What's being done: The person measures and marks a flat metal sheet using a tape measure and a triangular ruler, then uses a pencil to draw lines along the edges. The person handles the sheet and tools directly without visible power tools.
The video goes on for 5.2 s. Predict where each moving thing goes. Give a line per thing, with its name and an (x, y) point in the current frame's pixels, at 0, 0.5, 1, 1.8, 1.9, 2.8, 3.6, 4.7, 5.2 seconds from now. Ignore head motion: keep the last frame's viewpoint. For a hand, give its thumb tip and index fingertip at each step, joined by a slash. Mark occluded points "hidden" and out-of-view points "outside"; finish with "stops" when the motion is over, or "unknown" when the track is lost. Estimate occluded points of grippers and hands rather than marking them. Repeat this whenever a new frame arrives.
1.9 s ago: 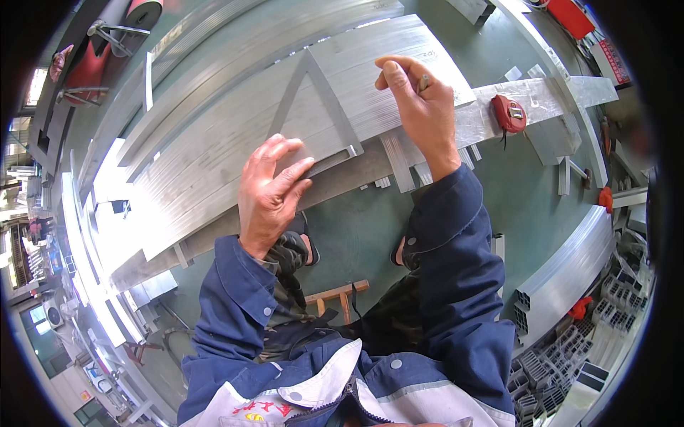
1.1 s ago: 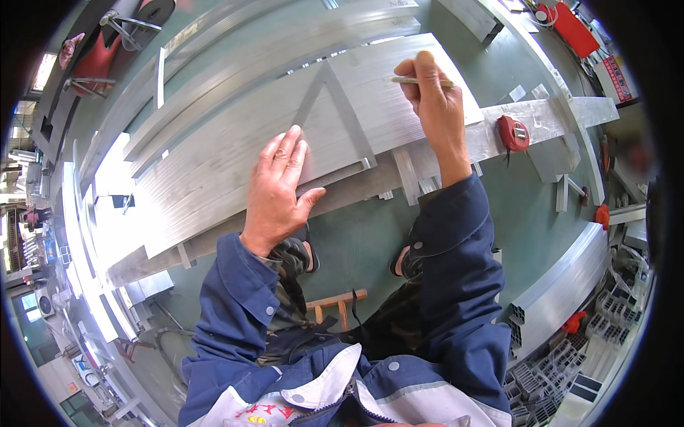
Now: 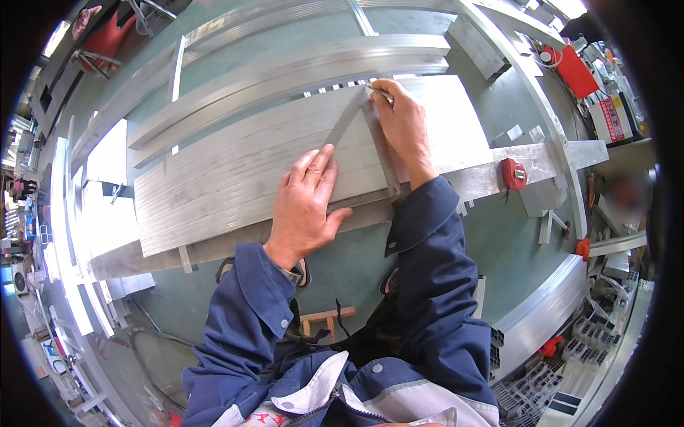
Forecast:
metal triangular ruler: (360, 156) (361, 156) (359, 155) (358, 154) (357, 153) (397, 143) (416, 139) stops
pencil: (382, 92) (382, 93) (389, 110) (420, 152) (449, 131) (516, 143) (513, 139) stops
left hand: (343, 212)/(335, 164) (344, 213)/(335, 166) (346, 211)/(334, 164) (340, 207)/(333, 160) (340, 207)/(332, 161) (384, 193)/(395, 177) (401, 186)/(414, 170) (401, 184)/(412, 166) (398, 183)/(400, 145)
right hand: (376, 93)/(376, 85) (377, 94)/(376, 88) (387, 111)/(384, 105) (416, 153)/(414, 145) (443, 133)/(437, 122) (509, 135)/(509, 121) (508, 130)/(506, 117) stops

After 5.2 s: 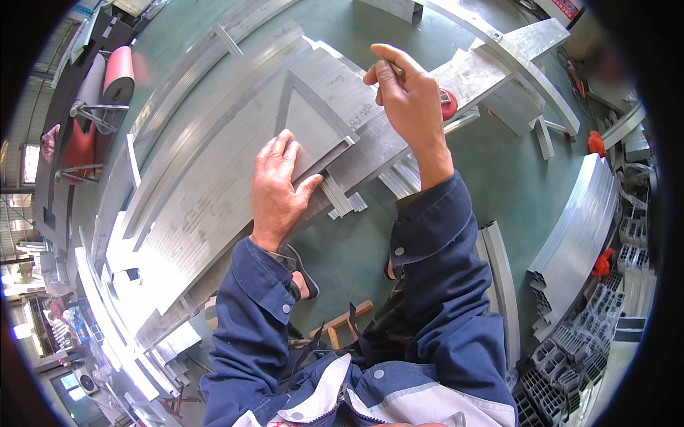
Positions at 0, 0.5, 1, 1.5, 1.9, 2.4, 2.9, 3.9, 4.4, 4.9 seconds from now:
metal triangular ruler: (306, 127) (296, 129) (297, 129) (300, 127) (301, 127) (298, 128) (283, 141) (244, 176) (147, 307) (154, 386)
pencil: (392, 66) (372, 74) (322, 62) (317, 61) (314, 62) (325, 72) (361, 108) (423, 235) (422, 221) (424, 198)
left hand: (313, 177)/(295, 144) (321, 178)/(298, 144) (330, 176)/(306, 144) stops
right hand: (381, 64)/(374, 51) (360, 70)/(358, 66) (317, 64)/(315, 60) (310, 64)/(309, 58) (307, 64)/(307, 57) (321, 74)/(319, 68) (359, 108)/(356, 107) (416, 235)/(415, 221) (419, 221)/(417, 205) (422, 200)/(416, 185)

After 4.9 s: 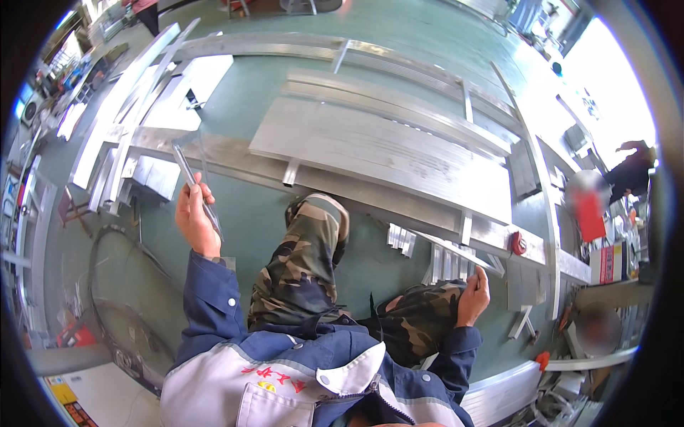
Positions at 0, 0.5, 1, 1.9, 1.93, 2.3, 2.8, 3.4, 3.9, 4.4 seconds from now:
metal triangular ruler: (199, 176) (207, 146) (213, 156) (224, 152) stops
pencil: (477, 276) (472, 271) (481, 263) (505, 186) (504, 185) (498, 179) (498, 186) (509, 199) (502, 202) (508, 217)
left hand: (194, 187)/(199, 174) (200, 169)/(200, 159) (204, 173)/(205, 159) (443, 166)/(441, 142) stops
right hand: (476, 277)/(479, 267) (471, 273)/(476, 263) (481, 258)/(481, 251) (503, 182)/(502, 179) (502, 181)/(501, 177) (497, 177)/(496, 173) (496, 183)/(495, 180) (505, 195)/(505, 192) (499, 198)/(500, 194) (505, 212)/(505, 208)

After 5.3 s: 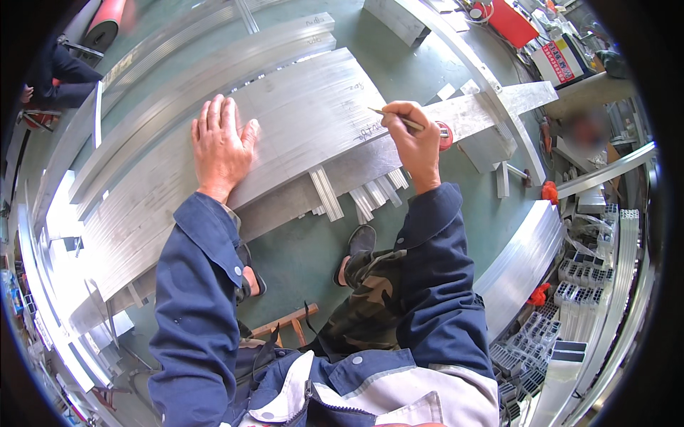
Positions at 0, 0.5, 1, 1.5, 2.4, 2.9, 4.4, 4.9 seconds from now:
pencil: (399, 118) (388, 137) (405, 151) (378, 211) (367, 227) (355, 228) (239, 279) (198, 296)
red tape measure: (441, 135) (441, 135) (441, 135) (441, 135) (441, 135) (441, 135) (244, 308) (210, 325)
right hand: (387, 117)/(383, 110) (380, 136)/(377, 130) (396, 144)/(391, 136) (372, 208)/(367, 196) (356, 228)/(359, 210) (345, 230)/(350, 210) (253, 318)/(224, 282) (227, 337)/(190, 300)

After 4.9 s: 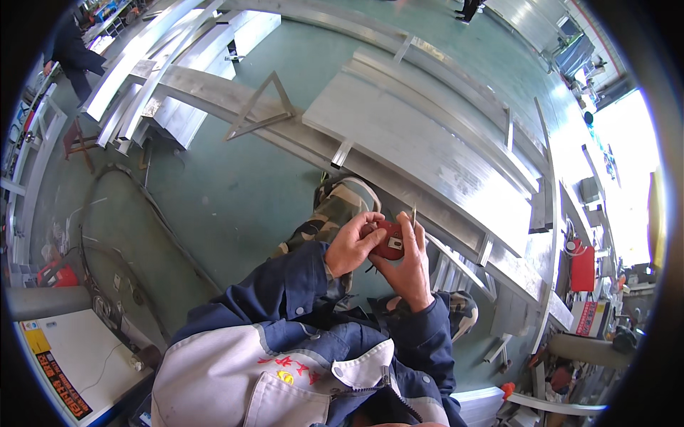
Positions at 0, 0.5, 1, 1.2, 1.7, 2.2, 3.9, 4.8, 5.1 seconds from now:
pencil: (414, 219) (418, 225) (412, 211) (403, 192) (396, 141) (402, 134) (406, 131) (406, 132) (392, 132)
red tape measure: (390, 239) (391, 242) (387, 230) (384, 213) (382, 162) (389, 154) (391, 150) (389, 150) (378, 152)
left hand: (383, 230)/(385, 218) (381, 229)/(385, 221) (371, 212)/(378, 216) (368, 196)/(373, 200) (315, 115)/(314, 123) (311, 108)/(306, 113) (318, 119)/(310, 122) (318, 119)/(309, 122) (312, 119)/(302, 114)
right hand: (373, 257)/(403, 214) (377, 257)/(408, 221) (378, 242)/(395, 212) (381, 222)/(388, 198) (385, 176)/(385, 151) (391, 165)/(392, 141) (399, 163)/(397, 140) (398, 165)/(396, 141) (384, 167)/(384, 143)

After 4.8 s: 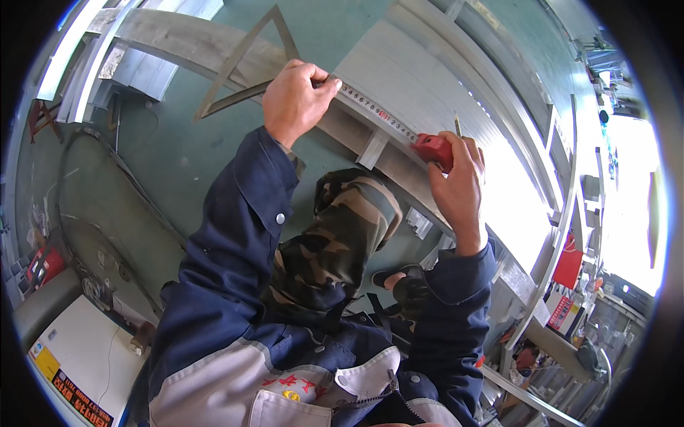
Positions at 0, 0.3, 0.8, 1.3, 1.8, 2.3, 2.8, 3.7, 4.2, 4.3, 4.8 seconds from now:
pencil: (457, 127) (446, 131) (406, 206) (462, 252) (526, 274) (528, 262) stops
red tape measure: (434, 151) (422, 157) (376, 221) (408, 283) (464, 250) (476, 231) (477, 232) (477, 233) (483, 231) stops
left hand: (337, 82)/(323, 84) (328, 81)/(314, 72) (354, 160)/(382, 181) (440, 253)/(428, 272) (484, 236)/(478, 232) (507, 231)/(504, 227) (505, 228)/(502, 226) (500, 226)/(498, 226) stops
right hand: (437, 167)/(443, 136) (424, 174)/(431, 145) (369, 239)/(393, 210) (445, 268)/(449, 253) (524, 266)/(520, 259) (526, 256)/(521, 253) stops

